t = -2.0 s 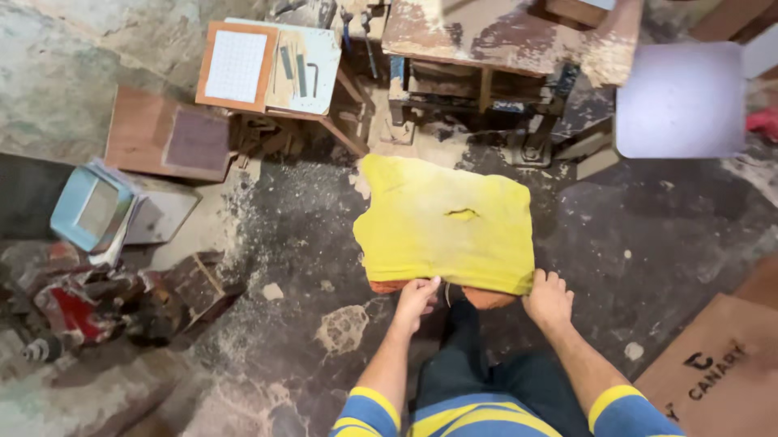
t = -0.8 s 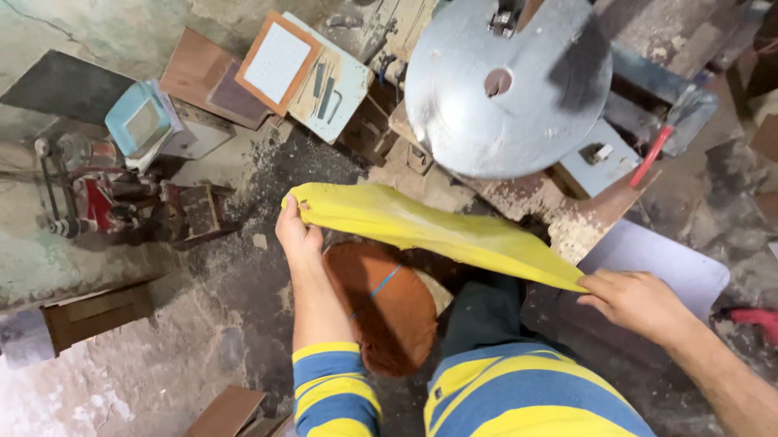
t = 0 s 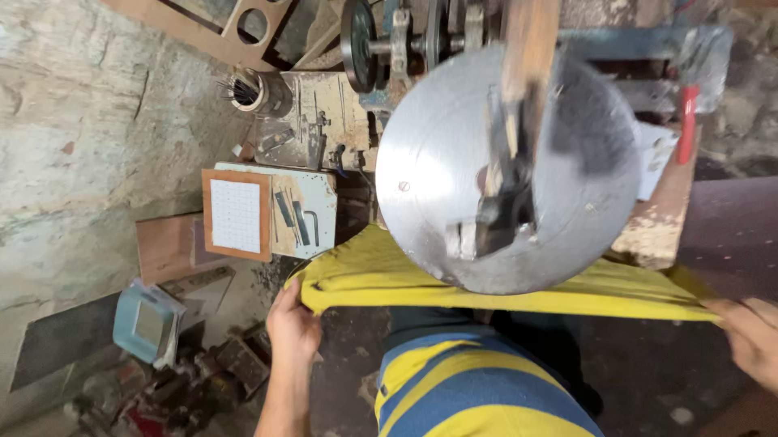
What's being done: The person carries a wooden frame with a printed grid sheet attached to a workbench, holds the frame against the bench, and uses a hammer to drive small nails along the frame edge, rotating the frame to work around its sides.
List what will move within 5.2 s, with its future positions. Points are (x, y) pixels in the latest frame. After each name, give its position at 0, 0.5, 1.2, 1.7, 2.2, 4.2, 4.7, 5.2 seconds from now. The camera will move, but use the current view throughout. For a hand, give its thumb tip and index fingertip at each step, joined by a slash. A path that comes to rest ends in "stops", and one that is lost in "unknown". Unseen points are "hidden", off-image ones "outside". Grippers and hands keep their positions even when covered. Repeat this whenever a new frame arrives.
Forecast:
yellow cloth: (486, 295) (484, 276) (495, 310) (480, 276) stops
wooden board with printed grid sheet: (237, 215) (237, 215) (237, 215) (237, 215) (237, 215) (227, 207) (189, 205) (384, 283)
left hand: (293, 280)/(302, 270) (266, 286)/(277, 274) (397, 335)/(394, 328) (419, 340)/(425, 335) unknown

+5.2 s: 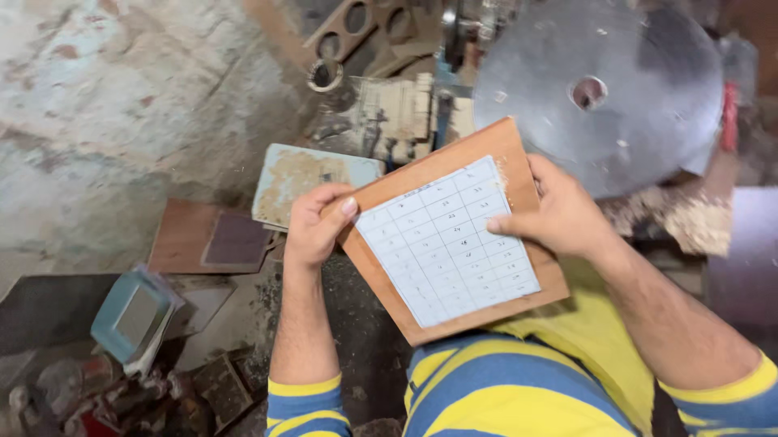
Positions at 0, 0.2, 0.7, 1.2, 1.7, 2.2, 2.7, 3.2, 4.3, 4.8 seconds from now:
yellow cloth: (577, 322) (577, 322) (577, 322) (577, 322) (536, 280) (522, 284) (538, 290) (533, 292) (535, 300) (526, 314)
wooden board with printed grid sheet: (446, 238) (462, 231) (482, 224) (418, 180) (344, 154) (303, 178) (317, 157) (314, 143) (282, 153) (298, 140)
left hand: (344, 205)/(349, 195) (369, 201)/(376, 182) (436, 269)/(425, 233) (388, 232)/(369, 195) (332, 204)/(316, 175) (284, 231)/(267, 203) (312, 209)/(300, 181) (312, 201)/(300, 175) (294, 216)/(285, 177) (307, 210)/(303, 171)
right hand: (493, 225)/(500, 175) (527, 209)/(535, 177) (693, 155)/(725, 124) (689, 210)/(704, 192) (461, 355)/(455, 327) (429, 378)/(426, 375) (442, 401)/(431, 392) (414, 318)/(412, 318) outside/(638, 431) (656, 413)/(665, 394)

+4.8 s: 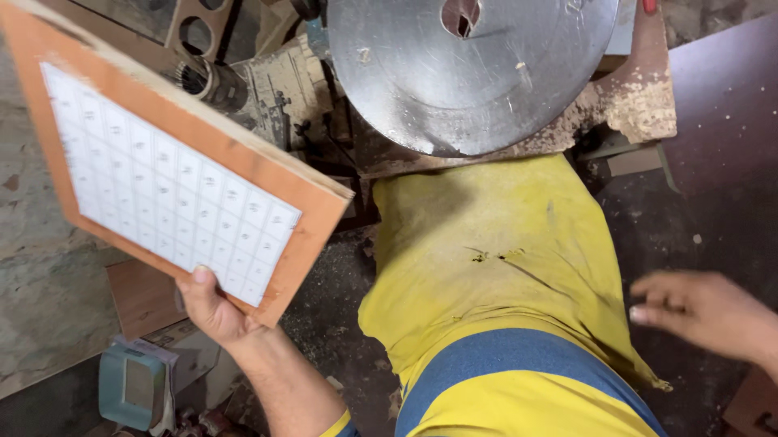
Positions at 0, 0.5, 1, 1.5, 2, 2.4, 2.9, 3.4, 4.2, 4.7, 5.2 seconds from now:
wooden board with printed grid sheet: (170, 188) (364, 143) (392, 116) (395, 127) (404, 125) (403, 125) (407, 126) (411, 121) (419, 118) (408, 121) (407, 125)
left hand: (204, 272)/(187, 224) (323, 218)/(305, 183) (337, 188)/(325, 151) (335, 193)/(325, 156) (338, 190)/(328, 149) (335, 188)/(326, 146) (339, 191)/(327, 146) (341, 187)/(334, 142) (367, 169)/(359, 136) (343, 135)/(283, 109) outside
right hand: (636, 316)/(641, 293) (564, 133)/(561, 89) outside (491, 4)/(445, 24) (512, 3)/(472, 6) (508, 19)/(468, 4) (515, 27)/(469, 8) (523, 25)/outside (543, 24)/(533, 9) outside unknown

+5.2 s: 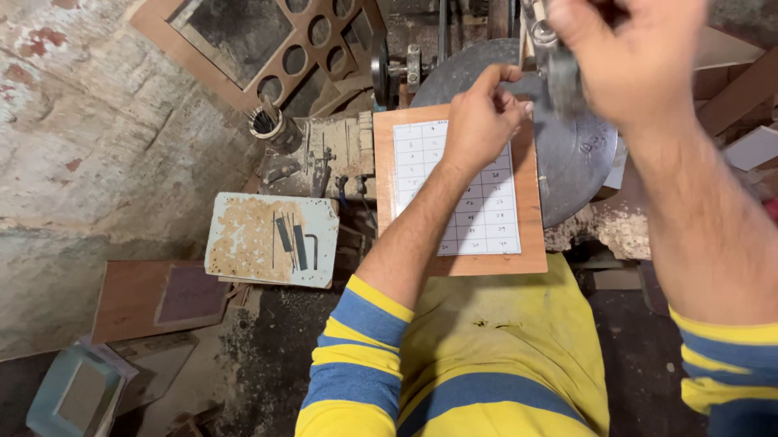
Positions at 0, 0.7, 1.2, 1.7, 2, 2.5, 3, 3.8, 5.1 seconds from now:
left hand: (529, 109)/(515, 76) (531, 114)/(526, 82) (492, 133)/(478, 93) (410, 236)/(392, 214) (413, 230)/(373, 195) (411, 229)/(373, 192) (409, 229)/(373, 192) stops

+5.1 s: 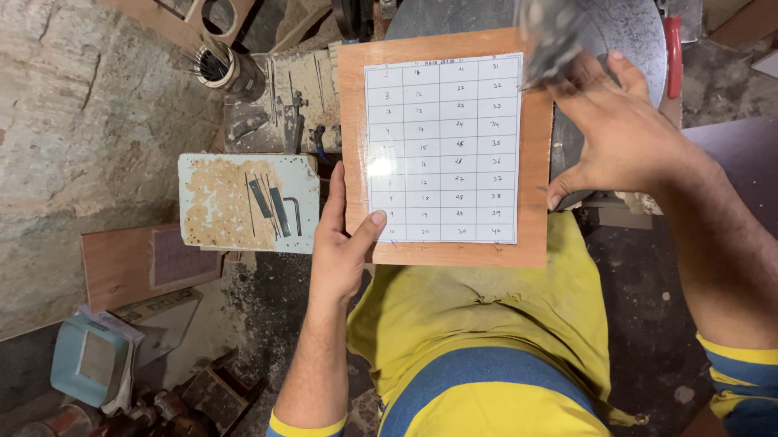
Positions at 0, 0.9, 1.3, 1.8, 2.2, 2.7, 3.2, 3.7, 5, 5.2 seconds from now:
wooden board with printed grid sheet: (444, 149) (444, 147) (446, 145) (444, 140) (444, 139) (445, 135) (443, 131) (444, 124) (445, 112) (445, 110)
left hand: (381, 214)/(344, 166) (386, 210)/(344, 165) (398, 220)/(346, 168) (396, 213)/(346, 162) (394, 208)/(347, 154) (395, 203)/(345, 152) (396, 202)/(346, 147) (395, 197)/(346, 143) (396, 185)/(344, 134) (395, 184)/(344, 133)
right hand: (547, 202)/(545, 71) (549, 199)/(545, 73) (552, 197)/(542, 66) (546, 194)/(540, 61) (546, 188)/(542, 58) (545, 182)/(546, 60) (549, 175)/(547, 56) (548, 172)/(542, 53) (546, 157)/(539, 36) (549, 156)/(544, 43)

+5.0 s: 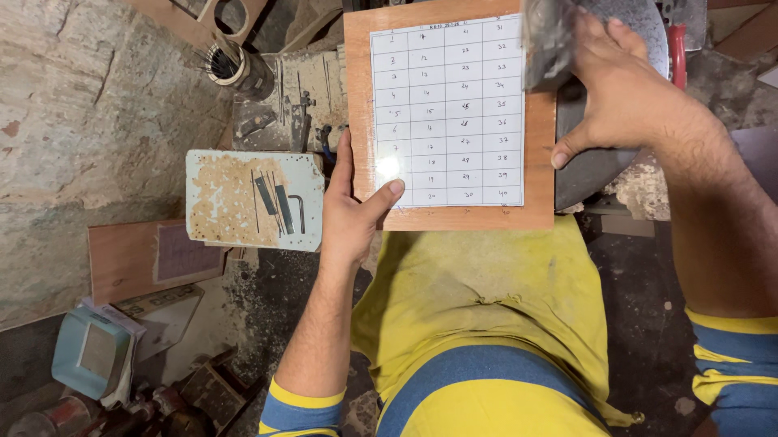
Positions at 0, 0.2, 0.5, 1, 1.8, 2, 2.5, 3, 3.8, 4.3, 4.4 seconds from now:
wooden board with printed grid sheet: (450, 114) (450, 112) (450, 112) (449, 107) (449, 99) (448, 96) (448, 89) (449, 77) (452, 66) (449, 61) (449, 59)
left hand: (399, 184)/(349, 133) (398, 183)/(349, 132) (399, 185)/(351, 131) (398, 179)/(350, 128) (398, 170)/(349, 117) (398, 167)/(349, 116) (399, 161)/(349, 110) (397, 153)/(349, 100) (396, 143)/(346, 89) stops
right hand: (550, 162)/(546, 42) (552, 161)/(550, 49) (558, 213)/(559, 86) (553, 217)/(555, 81) (553, 207)/(554, 76) (554, 203)/(555, 73) (554, 195)/(556, 75) (555, 192)/(553, 71) (553, 185)/(552, 60) (556, 174)/(549, 64) (556, 174)/(547, 63)

